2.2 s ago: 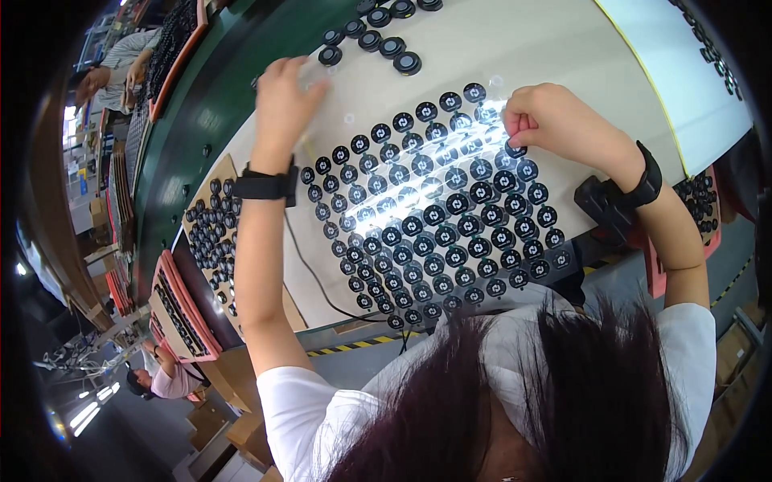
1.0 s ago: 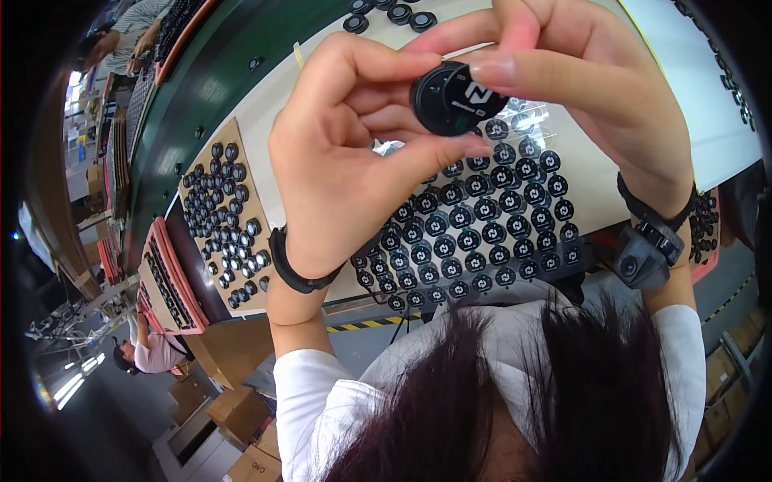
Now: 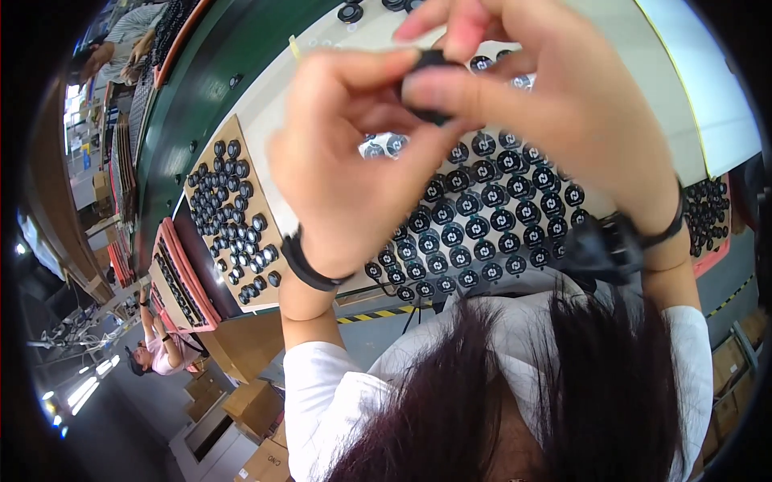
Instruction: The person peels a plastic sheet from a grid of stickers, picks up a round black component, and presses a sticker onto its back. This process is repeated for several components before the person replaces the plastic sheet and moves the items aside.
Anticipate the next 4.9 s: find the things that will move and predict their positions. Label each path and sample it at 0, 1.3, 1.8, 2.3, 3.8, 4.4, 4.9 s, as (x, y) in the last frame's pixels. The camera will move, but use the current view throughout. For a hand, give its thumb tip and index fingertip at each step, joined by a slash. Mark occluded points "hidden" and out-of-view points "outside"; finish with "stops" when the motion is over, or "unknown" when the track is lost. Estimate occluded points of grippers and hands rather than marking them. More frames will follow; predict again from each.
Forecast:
clear plastic sheet of round stickers: (482, 199) (449, 213) (451, 286) (456, 200) (461, 192) (464, 170) (463, 182)
left hand: (445, 127)/(405, 61) (383, 239)/(353, 188) (363, 293)/(353, 292) (401, 241)/(396, 240) (485, 257)/(457, 202) (478, 263)/(476, 215) (419, 280)/(398, 238)
right hand: (450, 126)/(453, 49) (545, 128)/(523, 123) (645, 201)/(637, 197) (567, 158)/(565, 154) (543, 163)/(564, 144) (503, 252)/(480, 207) (551, 232)/(547, 173)

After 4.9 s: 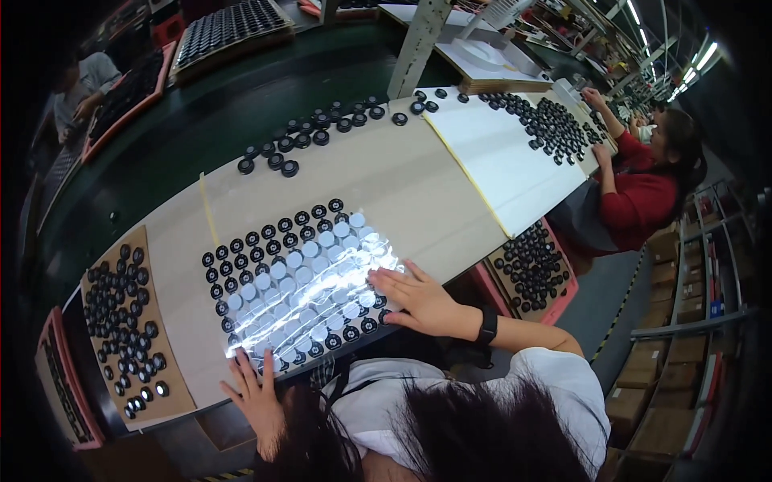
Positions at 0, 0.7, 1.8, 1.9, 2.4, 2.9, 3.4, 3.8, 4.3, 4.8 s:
bunch of round black components: (308, 133) (300, 142) (286, 194) (289, 198) (277, 203) (276, 200) (285, 194) (286, 186) stops
small bunch of round black components: (420, 105) (420, 105) (420, 105) (420, 105) (420, 105) (420, 105) (420, 111) (418, 118) (416, 126) (411, 135)
left hand: (291, 392)/(267, 352) (272, 182)/(266, 141) (265, 182)/(262, 148) (276, 177)/(270, 144) (259, 210)/(243, 175) (280, 181)/(270, 151) (264, 210)/(251, 178) (276, 224)/(273, 182) (286, 227)/(289, 181) (286, 228)/(291, 181)
right hand: (387, 322)/(373, 279) (332, 140)/(325, 103) (271, 137)/(278, 122) (266, 138)/(275, 123) (276, 159)/(281, 141) (351, 131)/(346, 107) (417, 114)/(419, 89) (415, 122)/(419, 97) (408, 122)/(415, 85) (435, 122)/(435, 89)

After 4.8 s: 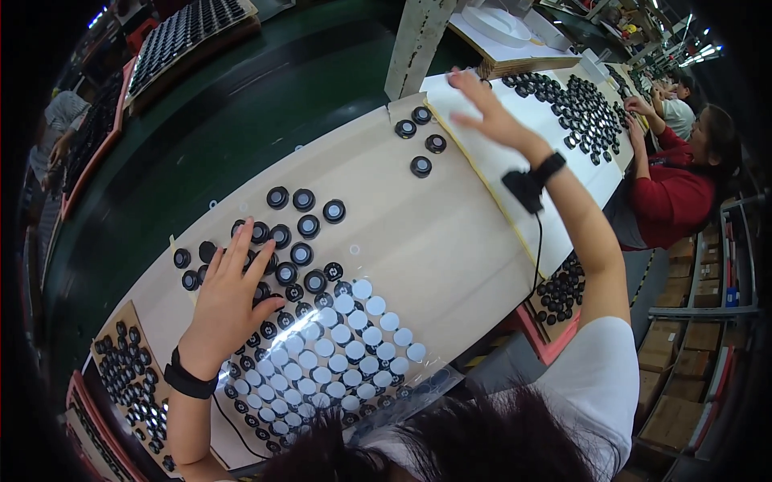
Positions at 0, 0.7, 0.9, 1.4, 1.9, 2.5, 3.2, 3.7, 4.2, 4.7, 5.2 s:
clear plastic sheet of round stickers: (328, 365) (328, 365) (328, 365) (328, 365) (328, 365) (328, 365) (328, 365) (328, 365) (328, 365) (328, 365) (329, 409)
small bunch of round black components: (420, 139) (420, 139) (427, 134) (353, 187) (319, 192) (319, 192) (319, 192) (319, 192) (319, 192) hidden hidden
bunch of round black components: hidden hidden (596, 146) (596, 146) (581, 145) (530, 139) (382, 191) (382, 191) (382, 191) (366, 215) (357, 222)
left hand: (276, 302)/(270, 244) (245, 315)/(232, 256) (245, 319)/(229, 260) (249, 331)/(237, 275) (204, 353)/(168, 319) (187, 372)/(162, 343) unknown
right hand: (449, 122)/(447, 77) (446, 129)/(439, 92) (438, 134)/(436, 94) (392, 175)/(387, 119) (589, 136)/(603, 135) (519, 144)/(529, 119) (397, 145)/(396, 115) (419, 144)/(422, 112) (478, 239)/(477, 173) (398, 246)/(388, 190) (480, 382)/(464, 372)

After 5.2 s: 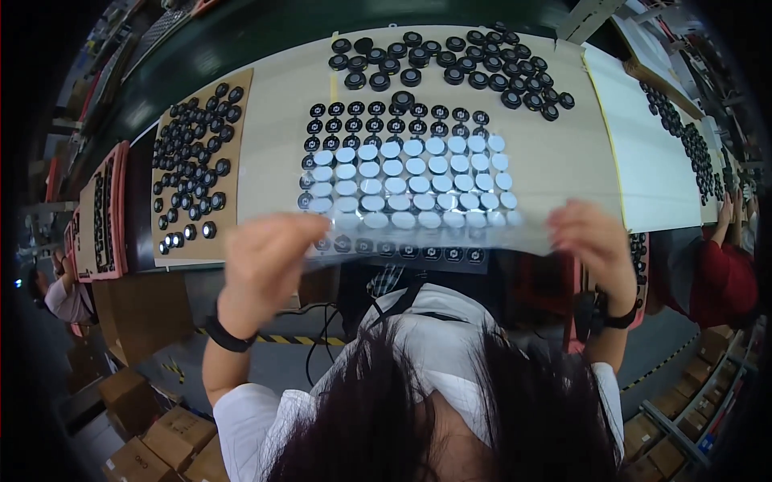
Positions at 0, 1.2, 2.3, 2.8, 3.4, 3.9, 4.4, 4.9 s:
clear plastic sheet of round stickers: (416, 211) (418, 170) stops
round black component: (403, 101) hidden (392, 81) (395, 87) (421, 73) (426, 62) (349, 28) (298, 14)
round black logo sticker: hidden hidden (412, 105) (445, 93) (427, 78) (421, 77) hidden hidden
left hand: (301, 247)/(313, 232) (395, 118)/(372, 100) (402, 86)/(401, 85) (401, 102)/(407, 75) (416, 106)/(427, 59) (413, 100)/(422, 51) (297, 31)/(292, 17) (379, 97)/(375, 75)
right hand: (569, 253)/(562, 232) (431, 152)/(434, 148) (443, 157)/(419, 109) (455, 97)/(456, 90) (431, 79)/(434, 74) (421, 69)/(433, 77) (447, 161)/(452, 153) (450, 163)/(454, 158)

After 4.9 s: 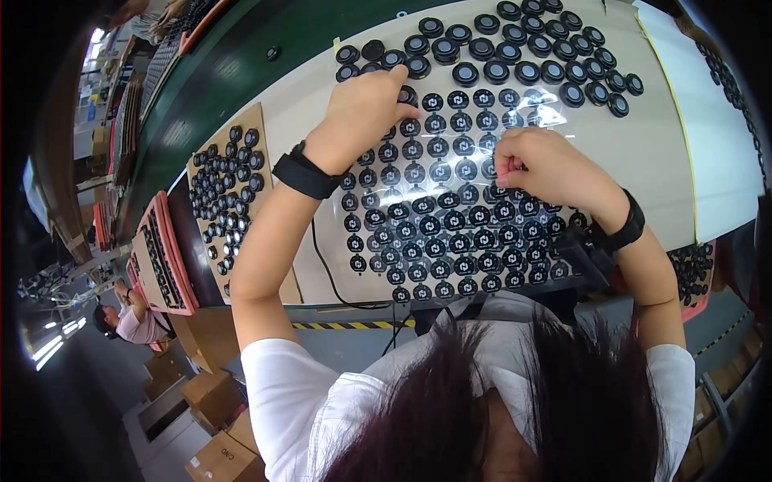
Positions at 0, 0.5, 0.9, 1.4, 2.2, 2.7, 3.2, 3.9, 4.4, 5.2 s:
round black component: (405, 96) (413, 114) (422, 174) (428, 203) (278, 44) (229, 108) stops
round black logo sticker: hidden (489, 108) (455, 133) (448, 137) hidden hidden hidden hidden hidden hidden
round black component: (367, 97) (367, 97) (367, 97) (367, 97) (367, 97) (370, 93) (378, 125) (390, 159) (371, 159) (284, 92)
round black logo sticker: hidden hidden hidden hidden hidden hidden (436, 121) (398, 159) (379, 154) hidden
left hand: (411, 109)/(399, 82) (446, 137)/(442, 73) (454, 152)/(456, 78) (432, 158)/(434, 77) (294, 45)/(289, 26) (387, 104)/(363, 83) (406, 146)/(394, 91) (409, 170)/(386, 101) (396, 181)/(359, 109) (332, 59)/(323, 35)
right hand: (507, 180)/(512, 173) (499, 109)/(510, 106) (499, 170)/(504, 156) (445, 126)/(470, 125) (441, 189)/(444, 177) (457, 196)/(460, 189) (442, 119)/(454, 119) (413, 165)/(435, 155) (376, 109)/(404, 109) (428, 207)/(433, 200)

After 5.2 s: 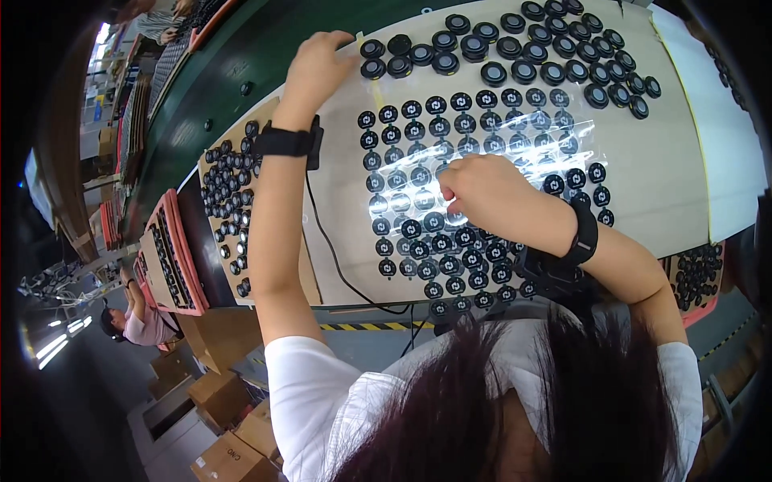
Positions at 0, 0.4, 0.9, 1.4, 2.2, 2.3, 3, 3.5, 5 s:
round black component: (312, 81) (286, 69) stops
round black component: (373, 69) (371, 65) (362, 86) (379, 147) (405, 193) (405, 193) (390, 196) (324, 42) (281, 97)
round black logo sticker: hidden hidden (455, 214) (442, 149) (415, 181) (413, 186) (392, 185) hidden hidden
round black component: (399, 66) (399, 66) (399, 66) (399, 66) (399, 66) (399, 66) (399, 66) (399, 66) (449, 140)
round black logo sticker: hidden hidden hidden hidden hidden hidden hidden (433, 225) (463, 168)
left hand: (349, 55)/(339, 31) (369, 75)/(362, 54) (376, 100)/(369, 68) (412, 167)/(378, 113) (439, 195)/(396, 134) (441, 195)/(394, 133) (418, 197)/(359, 138) (328, 49)/(316, 26) (453, 171)/(432, 104)
right hand: (452, 207)/(458, 199) (459, 217)/(457, 200) (454, 206)/(456, 193) (445, 135)/(458, 134) (415, 157)/(425, 149) (411, 165)/(421, 152) (383, 183)/(402, 174) (429, 174)/(426, 145) (453, 133)/(465, 136)

